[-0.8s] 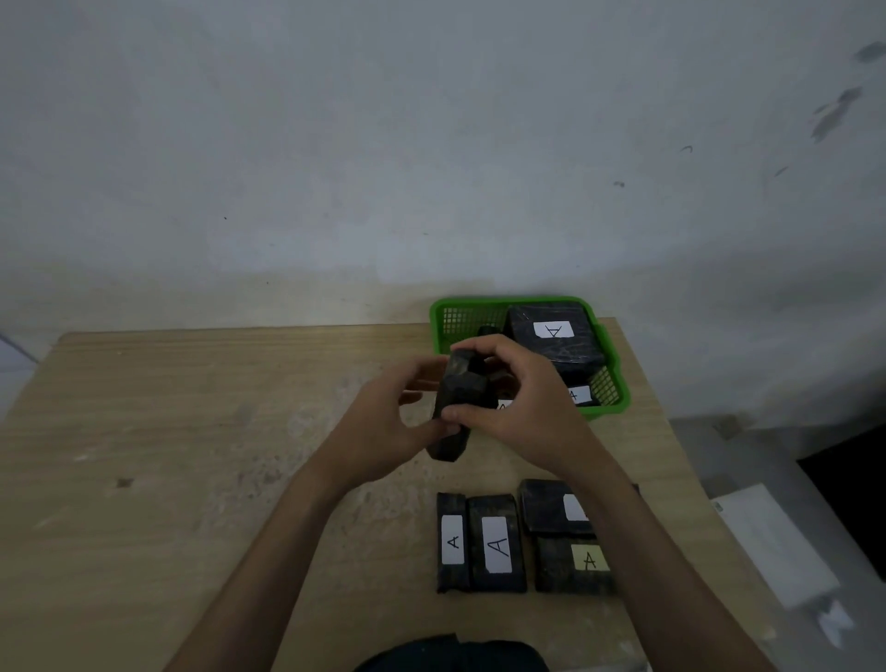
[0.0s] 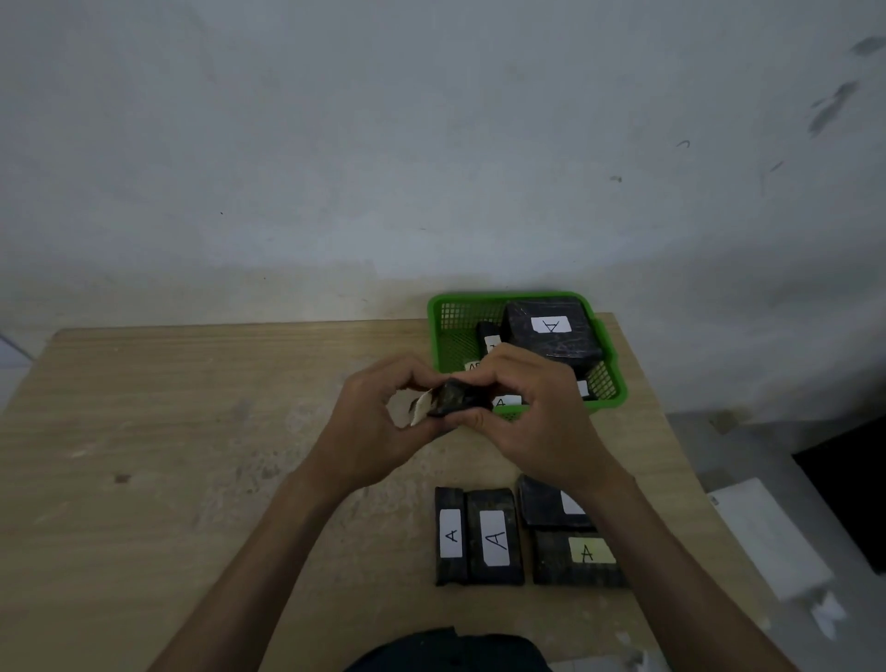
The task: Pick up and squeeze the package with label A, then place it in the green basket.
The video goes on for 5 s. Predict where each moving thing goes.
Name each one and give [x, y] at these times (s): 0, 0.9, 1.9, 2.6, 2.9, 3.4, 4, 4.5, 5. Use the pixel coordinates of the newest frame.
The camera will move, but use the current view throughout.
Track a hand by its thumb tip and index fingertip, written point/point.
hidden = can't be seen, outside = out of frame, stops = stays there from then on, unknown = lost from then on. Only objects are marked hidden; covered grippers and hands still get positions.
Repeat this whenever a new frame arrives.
long black wrapped package labeled A: [454, 400] [451, 427] [444, 416] [430, 424] [436, 418] [441, 426] [438, 430] [429, 396] [438, 411]
left hand: [465, 413]/[452, 386] [458, 410]/[459, 377] [462, 422]/[472, 403] [423, 407]/[407, 339] [428, 395]/[406, 335] [437, 406]/[433, 378] [437, 410]/[424, 406] [449, 411]/[442, 346] [453, 424]/[424, 395]
right hand: [446, 407]/[458, 380] [446, 426]/[441, 372] [430, 411]/[457, 394] [477, 467]/[466, 431] [455, 470]/[450, 432] [443, 417]/[452, 380] [445, 415]/[453, 409] [428, 413]/[441, 366] [415, 427]/[426, 381]

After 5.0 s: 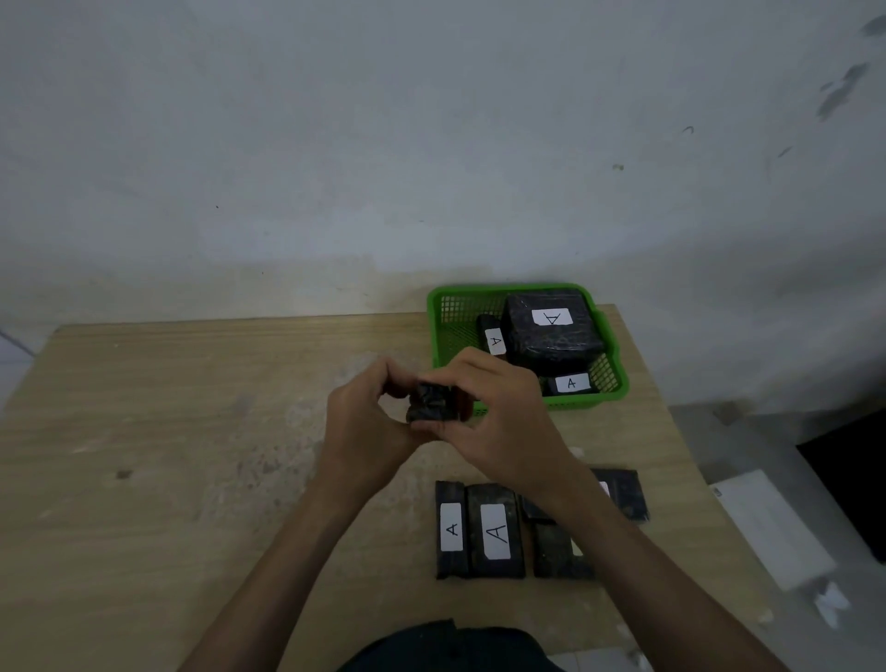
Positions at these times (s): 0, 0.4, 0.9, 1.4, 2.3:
long black wrapped package labeled A: [435, 406] [443, 419] [444, 383] [447, 381] [469, 352]
left hand: [450, 418]/[420, 390] [460, 425]/[430, 401] [459, 402]/[447, 350] [439, 363]/[431, 348] [465, 349]/[468, 357]
right hand: [411, 422]/[422, 375] [415, 422]/[446, 394] [440, 362]/[471, 353] [449, 394]/[454, 373] [519, 315]/[522, 303]

